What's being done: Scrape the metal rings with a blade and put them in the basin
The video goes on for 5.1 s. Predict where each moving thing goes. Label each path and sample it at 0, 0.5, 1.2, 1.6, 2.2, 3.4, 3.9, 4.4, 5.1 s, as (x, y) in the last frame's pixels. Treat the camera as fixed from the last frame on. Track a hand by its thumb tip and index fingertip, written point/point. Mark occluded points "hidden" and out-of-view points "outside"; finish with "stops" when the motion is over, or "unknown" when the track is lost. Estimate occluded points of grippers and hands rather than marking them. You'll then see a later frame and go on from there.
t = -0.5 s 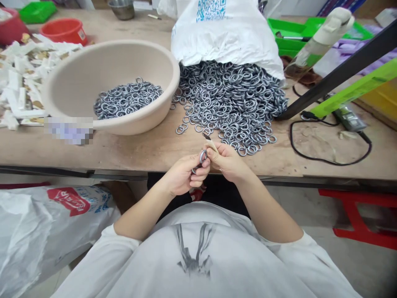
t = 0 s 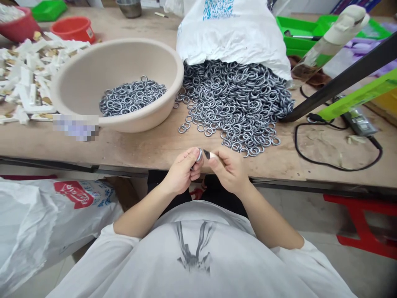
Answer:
small blade with pale handle: (211, 156) (208, 143) (208, 129) (209, 142) (212, 142) (203, 128) (203, 143) (211, 148) (208, 136)
bunch of metal rings: (199, 156) (199, 164) (186, 156) (194, 154) (198, 163) (184, 161) (188, 155) (197, 165) (196, 169)
left hand: (204, 149)/(197, 162) (203, 156)/(195, 168) (190, 151)/(194, 146) (200, 153)/(197, 150) (205, 150)/(199, 163) (189, 150)/(190, 156) (188, 141)/(192, 151) (199, 151)/(196, 162) (196, 157)/(195, 170)
right hand: (206, 157)/(208, 163) (208, 145)/(215, 158) (212, 130)/(213, 131) (204, 150)/(205, 156) (212, 147)/(206, 151) (202, 134)/(205, 129) (193, 148)/(196, 150) (203, 152)/(202, 152) (206, 136)/(207, 146)

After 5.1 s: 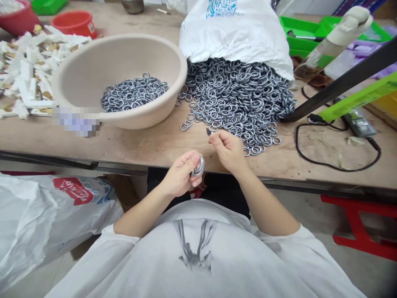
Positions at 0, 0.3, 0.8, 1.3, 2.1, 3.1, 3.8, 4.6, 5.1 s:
small blade with pale handle: (210, 133) (183, 126) (199, 140) (204, 151) (214, 143) (216, 141) (216, 142) (213, 161) (209, 159)
bunch of metal rings: (198, 166) (183, 159) (184, 155) (194, 160) (199, 166) (115, 39) hidden hidden hidden
left hand: (199, 154)/(197, 168) (184, 148)/(190, 146) (184, 139)/(188, 148) (201, 150)/(198, 157) (206, 156)/(201, 165) (99, 26)/(116, 29) (192, 114)/(191, 111) (211, 156)/(203, 157) (204, 155)/(202, 166)
right hand: (209, 133)/(209, 144) (183, 131)/(185, 126) (189, 139)/(193, 151) (194, 152)/(190, 150) (205, 146)/(202, 154) (214, 143)/(215, 151) (216, 143)/(215, 151) (202, 165)/(203, 148) (199, 167)/(196, 156)

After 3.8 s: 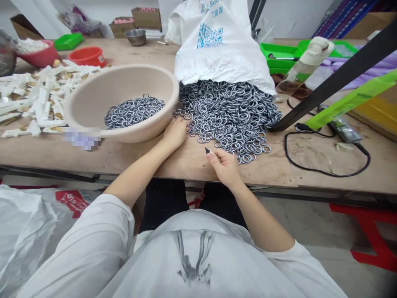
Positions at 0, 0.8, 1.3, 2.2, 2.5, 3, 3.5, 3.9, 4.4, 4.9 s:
small blade with pale handle: (208, 152) (204, 171) (199, 169) (195, 171) (194, 172) (214, 147) (202, 143) (203, 140) (202, 155) (198, 163)
left hand: (188, 128)/(187, 124) (202, 166)/(197, 167) (195, 166)/(195, 176) (191, 157)/(187, 174) (192, 158)/(186, 175) (194, 162)/(189, 179) (191, 164)/(193, 179) (186, 165)/(191, 160) (187, 161)/(191, 170) (192, 166)/(191, 176)
right hand: (208, 154)/(208, 162) (193, 175)/(195, 159) (189, 176)/(189, 166) (190, 174)/(201, 180) (190, 176)/(204, 182) (209, 150)/(215, 164) (198, 148)/(199, 144) (205, 143)/(204, 142) (191, 162)/(195, 166) (190, 166)/(192, 166)

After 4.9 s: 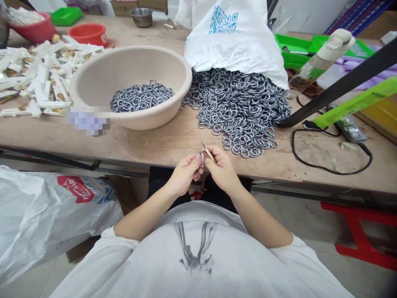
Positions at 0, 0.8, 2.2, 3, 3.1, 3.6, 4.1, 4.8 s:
left hand: (204, 154)/(200, 166) (202, 151)/(198, 163) (203, 153)/(197, 165) (203, 155)/(196, 165) (203, 155)/(196, 165) (203, 152)/(198, 165) (208, 156)/(203, 166) (212, 157)/(208, 167)

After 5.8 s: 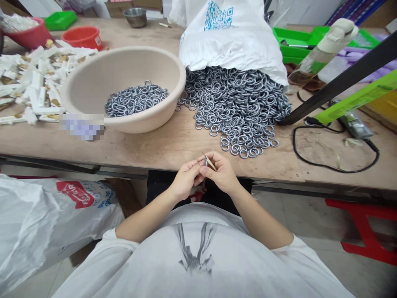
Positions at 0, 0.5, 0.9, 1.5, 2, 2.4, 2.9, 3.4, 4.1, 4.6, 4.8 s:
right hand: (198, 170)/(201, 162) (197, 170)/(201, 163) (197, 169)/(200, 163) (197, 168)/(200, 163) (197, 168)/(199, 164) (197, 167)/(200, 164) (199, 164)/(199, 162) (204, 161)/(200, 162) stops

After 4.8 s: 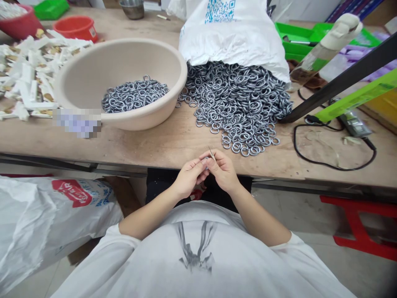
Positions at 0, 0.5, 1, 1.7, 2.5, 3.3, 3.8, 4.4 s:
small blade with pale handle: (213, 155) (210, 157) (213, 154) (212, 159) (228, 153) (202, 167) (208, 151) (227, 142)
bunch of metal rings: (207, 161) (204, 163) (205, 163) (207, 162) (201, 162) (195, 160) (200, 172) (195, 171)
left hand: (211, 160)/(209, 167) (209, 163)/(202, 171) (211, 160)/(205, 169) (211, 160)/(205, 169) (206, 157)/(199, 170) (198, 156)/(193, 171) (204, 167)/(194, 181) (200, 165)/(203, 172)
right hand: (206, 161)/(203, 160) (202, 161)/(201, 160) (207, 158)/(204, 163) (203, 164)/(202, 161) (217, 153)/(215, 156) (199, 170)/(206, 175) (207, 154)/(213, 166) (222, 146)/(226, 142)

